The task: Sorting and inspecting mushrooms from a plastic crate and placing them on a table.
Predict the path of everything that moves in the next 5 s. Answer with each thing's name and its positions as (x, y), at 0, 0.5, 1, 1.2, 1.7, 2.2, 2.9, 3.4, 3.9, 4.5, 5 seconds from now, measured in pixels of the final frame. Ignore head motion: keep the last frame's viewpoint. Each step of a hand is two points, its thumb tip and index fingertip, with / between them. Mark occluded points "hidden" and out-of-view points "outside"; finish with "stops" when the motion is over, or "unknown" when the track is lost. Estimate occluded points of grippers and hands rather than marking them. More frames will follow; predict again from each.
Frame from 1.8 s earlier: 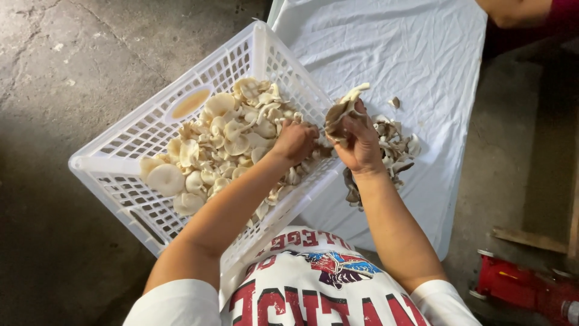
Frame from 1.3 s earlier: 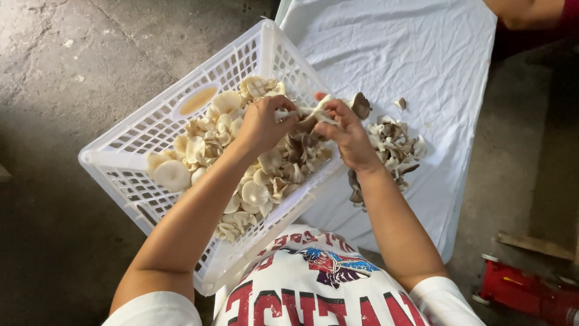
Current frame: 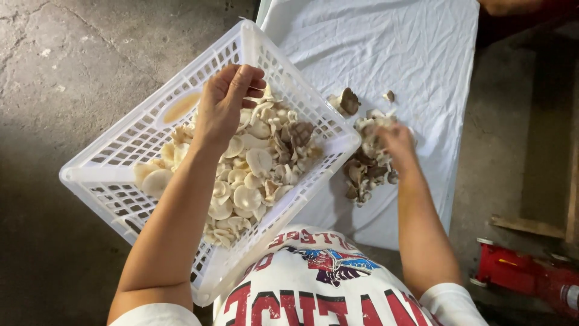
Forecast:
bunch of brown oyster mushrooms: hidden hidden (293, 123) (309, 113) (328, 110) (318, 114) (326, 114) (318, 118) (318, 116) (303, 125) (314, 122)
left hand: (246, 64)/(261, 74) (276, 113)/(273, 112) (297, 111)/(297, 102) (309, 107)/(306, 96) (283, 136)/(293, 127) (308, 116)/(297, 124) (305, 127)/(305, 123) (302, 117)/(301, 108) (280, 153)/(275, 148) (280, 130)/(276, 123) (298, 120)/(300, 99)
right hand: (365, 129)/(383, 127) (359, 124)/(364, 119) (298, 121)/(305, 92) (302, 117)/(301, 107) (332, 104)/(331, 95) (318, 105)/(315, 90) (327, 107)/(329, 89) (321, 112)/(320, 97) (319, 110)/(319, 96) (303, 125)/(303, 106) (314, 130)/(312, 101)

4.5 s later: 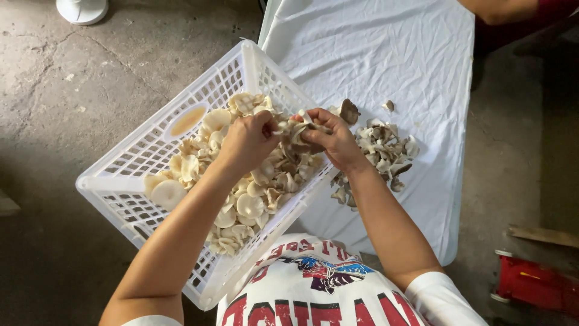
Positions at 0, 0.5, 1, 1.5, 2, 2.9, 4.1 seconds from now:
bunch of brown oyster mushrooms: (299, 134) (308, 131) (389, 129) (352, 171) (348, 180) hidden hidden
left hand: (278, 140)/(275, 134) (292, 129)/(293, 110) (285, 166)/(289, 161) (281, 155)/(287, 149) (292, 162)/(296, 152) (301, 154)/(302, 147) (269, 133)/(272, 129)
right hand: (297, 134)/(297, 117) (307, 138)/(305, 111) (401, 135)/(394, 108) (345, 169)/(354, 152) (363, 125)/(368, 111) (303, 127)/(301, 119) (296, 136)/(296, 132)

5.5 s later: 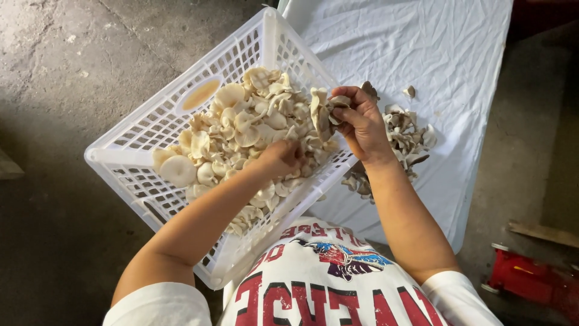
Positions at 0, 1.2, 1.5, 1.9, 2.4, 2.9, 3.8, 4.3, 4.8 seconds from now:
bunch of gray-brown oyster mushrooms: (326, 112) (327, 124) (317, 137) (399, 117) hidden hidden hidden hidden hidden
bunch of small brown oyster mushrooms: hidden hidden hidden hidden hidden hidden (329, 110) (330, 110) (318, 128)
left hand: (299, 166)/(297, 159) (293, 107)/(301, 106) (306, 108)/(299, 104) (283, 79)/(285, 92) (313, 156)/(316, 149) (311, 138)/(311, 139) (292, 162)/(292, 161) (300, 167)/(297, 166) (301, 134)/(306, 136)
right hand: (335, 110)/(335, 93) (334, 122)/(326, 103) (321, 142)/(306, 108) (410, 110)/(409, 83) (353, 136)/(363, 122) (326, 118)/(321, 102) (330, 111)/(327, 102) (330, 111)/(328, 103) (311, 131)/(313, 123)

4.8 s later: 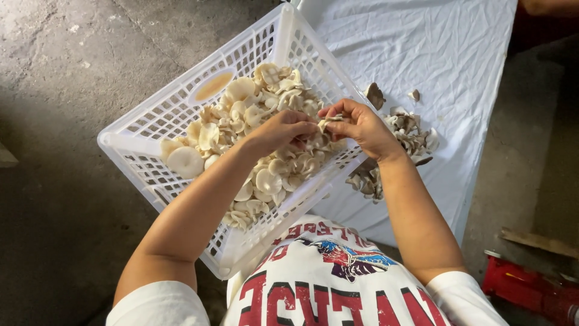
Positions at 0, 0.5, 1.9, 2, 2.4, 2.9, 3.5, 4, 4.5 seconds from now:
bunch of small brown oyster mushrooms: (332, 125) (331, 123) (342, 114) (341, 115) (340, 116) (329, 129) (327, 126) stops
small white oyster mushroom: hidden hidden (310, 111) (303, 108) (296, 118) (294, 120) hidden hidden hidden
left hand: (315, 130)/(319, 133) (310, 135)/(320, 118) (307, 111)/(308, 104) (301, 109)/(302, 104) (294, 105)/(298, 107) (296, 99)/(301, 109) (258, 131)/(256, 130) (241, 93)/(252, 76) (294, 111)/(295, 86)
right hand: (326, 127)/(328, 119) (323, 127)/(324, 113) (334, 111)/(331, 100) (333, 112)/(330, 102) (332, 113)/(329, 104) (323, 130)/(311, 111) (322, 132)/(312, 114) (325, 129)/(317, 112) (323, 131)/(317, 109)

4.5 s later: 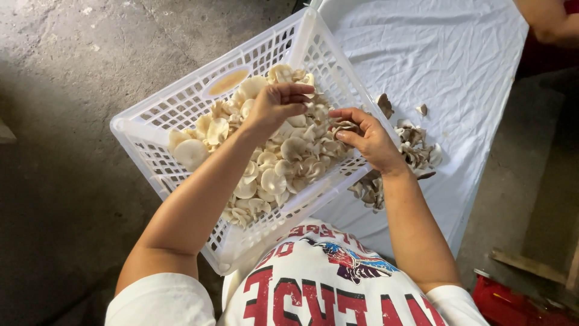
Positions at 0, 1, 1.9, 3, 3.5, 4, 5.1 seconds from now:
bunch of small brown oyster mushrooms: (343, 129) (430, 128) hidden hidden hidden hidden hidden
left hand: (307, 112)/(311, 87) (314, 105)/(316, 106) (318, 157)/(322, 130) (294, 78)/(303, 80) (298, 119)/(303, 115) (309, 101)/(311, 83) (320, 94)/(311, 81)
right hand: (335, 135)/(330, 112) (428, 126)/(433, 117) (377, 113)/(374, 105) (369, 117)/(368, 113) stops

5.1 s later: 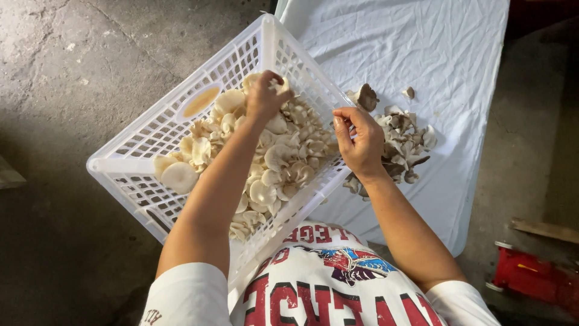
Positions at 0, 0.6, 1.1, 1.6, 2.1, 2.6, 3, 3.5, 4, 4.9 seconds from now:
bunch of pale gray oyster mushrooms: hidden (294, 89) (347, 124) (358, 119) (332, 121) (344, 111) (344, 112) (329, 123) (363, 112) (359, 109)
left hand: (294, 95)/(283, 83) (291, 87)/(290, 84) (335, 59)/(332, 76) (279, 84)/(276, 73) (313, 83)/(308, 66) (273, 100)/(272, 90) (297, 105)/(292, 94) (318, 125)/(318, 110) (280, 80)/(279, 100) (280, 90)/(277, 84)
right hand: (337, 117)/(335, 114) (328, 121)/(330, 105) (371, 104)/(341, 106) (370, 110)/(343, 97) (343, 106)/(321, 96) (338, 108)/(331, 94) (331, 113)/(326, 97) (337, 108)/(321, 103) (369, 105)/(355, 98) (364, 100)/(350, 95)

